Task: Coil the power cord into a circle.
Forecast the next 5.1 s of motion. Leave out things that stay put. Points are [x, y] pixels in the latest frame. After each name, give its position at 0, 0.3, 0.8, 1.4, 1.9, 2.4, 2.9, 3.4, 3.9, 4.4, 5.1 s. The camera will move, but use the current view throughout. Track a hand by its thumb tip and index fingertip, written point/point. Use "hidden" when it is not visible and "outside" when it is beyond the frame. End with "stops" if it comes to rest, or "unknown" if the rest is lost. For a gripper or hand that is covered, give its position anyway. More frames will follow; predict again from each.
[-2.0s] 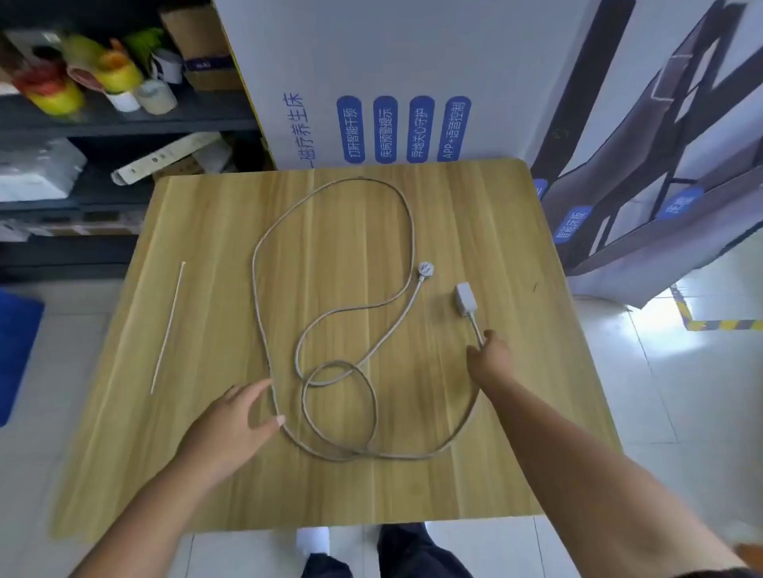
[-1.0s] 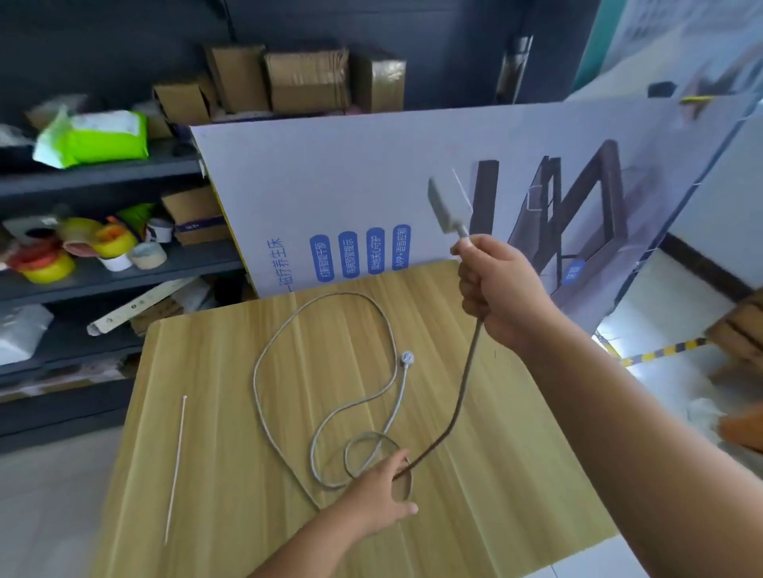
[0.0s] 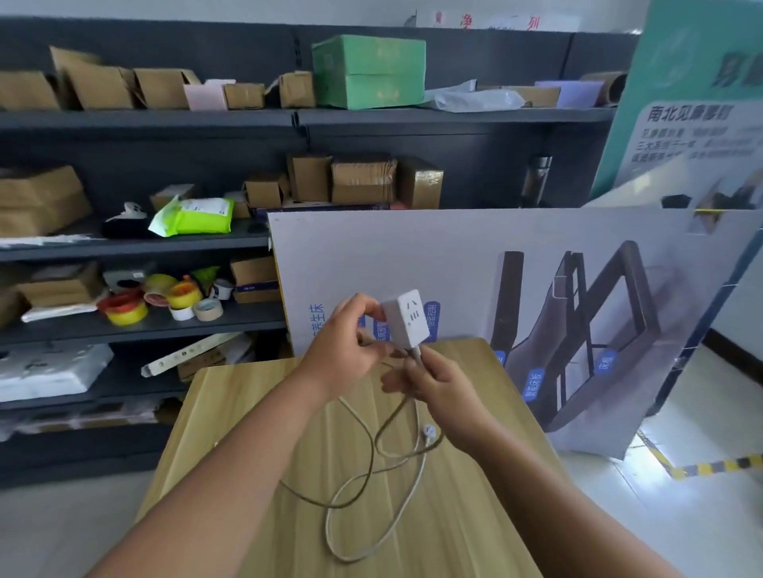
gray extension power cord: [379, 439] [430, 405] [456, 398] [460, 401] [475, 399] [450, 417] [442, 420] [514, 475] [501, 447] [478, 408] [416, 388]
left hand: [391, 346]/[383, 323] [368, 366]/[370, 362] [383, 357]/[386, 340] [384, 405]/[384, 373] [373, 423]/[378, 423] [399, 382]/[404, 359] [413, 394]/[412, 396] [439, 413]/[446, 368] [466, 368]/[481, 369] [396, 329]/[404, 323] [385, 340]/[400, 329]
right hand: [409, 360]/[391, 361] [418, 317]/[413, 336] [435, 314]/[424, 320] [436, 328]/[435, 356] [499, 297]/[481, 340] [447, 354]/[425, 369] [431, 340]/[435, 369] [464, 375]/[466, 398] [463, 357]/[462, 382] [445, 331]/[456, 351] [402, 331]/[407, 349]

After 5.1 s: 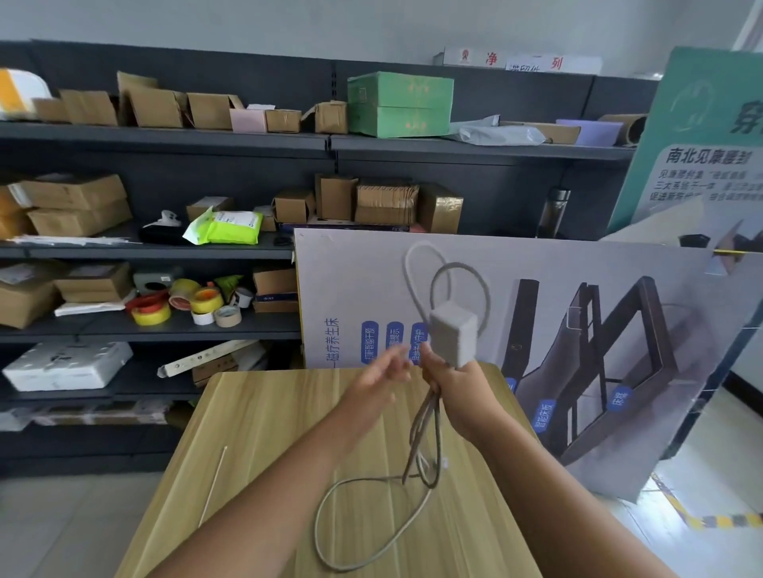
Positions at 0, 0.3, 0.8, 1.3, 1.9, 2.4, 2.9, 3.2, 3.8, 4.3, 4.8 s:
gray extension power cord: [432, 403] [462, 388] [528, 405] [426, 443] [479, 435] [503, 403] [458, 422] [442, 424] [500, 384] [492, 395] [451, 416]
left hand: [406, 354]/[419, 346] [405, 438]/[433, 470] [342, 446]/[346, 439] [418, 341]/[420, 321] [360, 391]/[358, 401] [369, 421]/[359, 443] [400, 372]/[419, 395] [429, 390]/[434, 413] [369, 520]/[363, 537] [335, 485]/[342, 498] [399, 395]/[404, 371]
right hand: [421, 347]/[425, 364] [476, 300]/[469, 326] [519, 322]/[529, 345] [396, 416]/[407, 400] [461, 404]/[447, 384] [501, 330]/[508, 348] [437, 362]/[443, 384] [413, 379]/[418, 386] [498, 300]/[512, 325] [476, 318]/[489, 339] [422, 371]/[428, 372]

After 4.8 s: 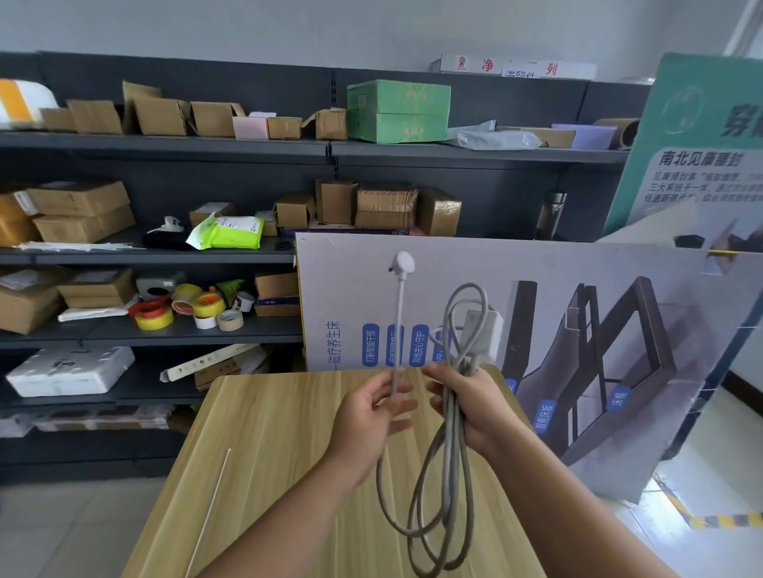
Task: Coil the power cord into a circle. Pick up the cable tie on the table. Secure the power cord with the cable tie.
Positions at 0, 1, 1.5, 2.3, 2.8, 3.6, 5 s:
gray extension power cord: [452, 411] [415, 429] [365, 463] [360, 468] [374, 412] [383, 407] [338, 401]
white cable tie: [210, 510] [210, 510] [213, 492] [248, 454] [367, 341] [374, 334] [406, 373]
left hand: [401, 392]/[406, 369] [262, 498]/[268, 497] [201, 545]/[195, 545] [233, 515]/[236, 520] [330, 454]/[328, 458] [399, 419]/[395, 414] [374, 395]/[358, 404]
right hand: [423, 368]/[429, 370] [405, 372]/[411, 387] [354, 425]/[357, 435] [346, 437]/[350, 440] [363, 373]/[364, 368] [370, 370]/[373, 372] [424, 392]/[408, 391]

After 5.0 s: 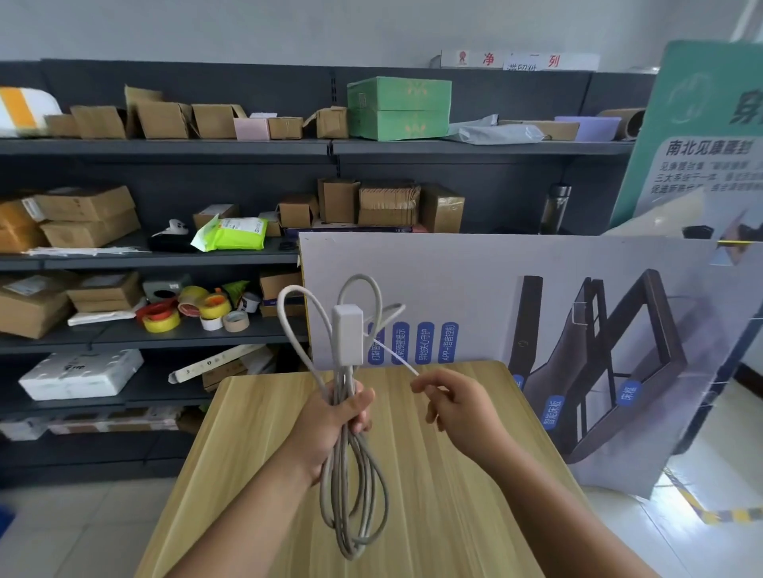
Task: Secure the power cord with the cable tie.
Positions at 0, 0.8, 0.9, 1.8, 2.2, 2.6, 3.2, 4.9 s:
gray extension power cord: [343, 399] [361, 407] [363, 408] [368, 414] [380, 419] [379, 426] [380, 420] hidden
white cable tie: [411, 371] [408, 392] [411, 392] [447, 399] [418, 400] [413, 402] [399, 396] [421, 407]
left hand: [380, 393]/[364, 402] [389, 398]/[387, 391] [392, 398]/[385, 380] [407, 409]/[395, 387] [418, 416]/[409, 403] [420, 416]/[411, 400] [420, 426]/[404, 375] unknown
right hand: [430, 389]/[414, 388] [422, 396]/[414, 400] [424, 394]/[416, 399] [463, 401]/[446, 400] [422, 395]/[409, 400] [405, 407]/[396, 413] [408, 393]/[402, 398] [319, 405]/[322, 368]

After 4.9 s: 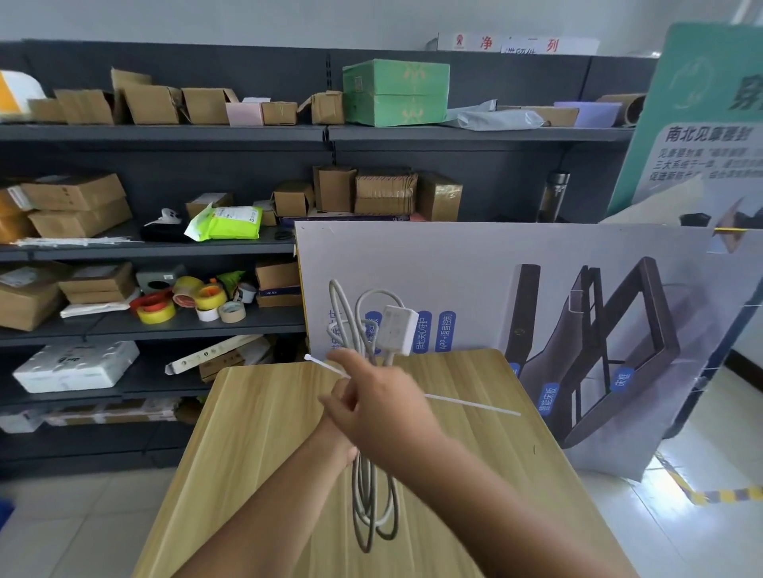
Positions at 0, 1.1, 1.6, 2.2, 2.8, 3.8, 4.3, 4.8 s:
white cable tie: [423, 396] [367, 387] [380, 391] [406, 378] [407, 376] [387, 382] [391, 378] [388, 373]
right hand: [320, 394]/[322, 357] [391, 389]/[389, 390] [418, 396]/[400, 406] [473, 358]/[457, 357] [436, 394]/[432, 372] [413, 385]/[405, 380] [414, 379]/[409, 369] [410, 376]/[406, 360]

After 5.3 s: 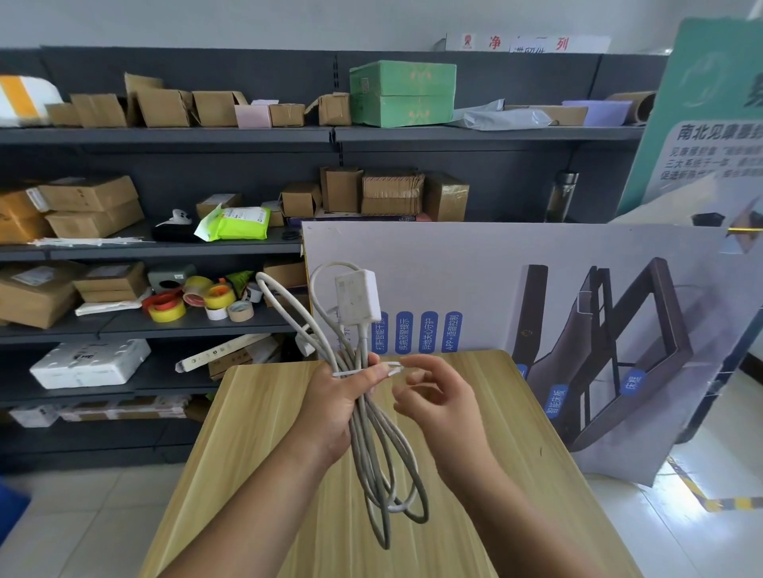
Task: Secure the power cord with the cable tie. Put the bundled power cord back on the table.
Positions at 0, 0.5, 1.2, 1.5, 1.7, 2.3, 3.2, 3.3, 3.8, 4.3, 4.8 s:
gray extension power cord: [360, 397] [359, 389] [354, 398] [361, 401] [364, 392] [351, 395] [355, 376] [360, 372] [377, 415] [386, 514] outside
white cable tie: [384, 367] [383, 361] [395, 370] [399, 372] [401, 370] [402, 369] [412, 320] [420, 320] [383, 414] outside outside
left hand: [385, 369]/[380, 359] [386, 364]/[375, 359] [377, 378]/[370, 339] [387, 387]/[387, 343] [388, 368]/[377, 339] [370, 369]/[364, 359] [357, 345]/[354, 340] [357, 344]/[358, 341] [327, 421]/[349, 382] [263, 462]/[315, 464] [296, 526]/[323, 536]
right hand: [395, 385]/[398, 364] [395, 373]/[402, 379] [447, 350]/[436, 354] [444, 355]/[435, 359] [444, 359]/[438, 363] [459, 355]/[453, 357] [434, 390]/[409, 398] [422, 408]/[385, 436] [474, 422]/[473, 411] [475, 472]/[467, 467] [466, 549]/[457, 542]

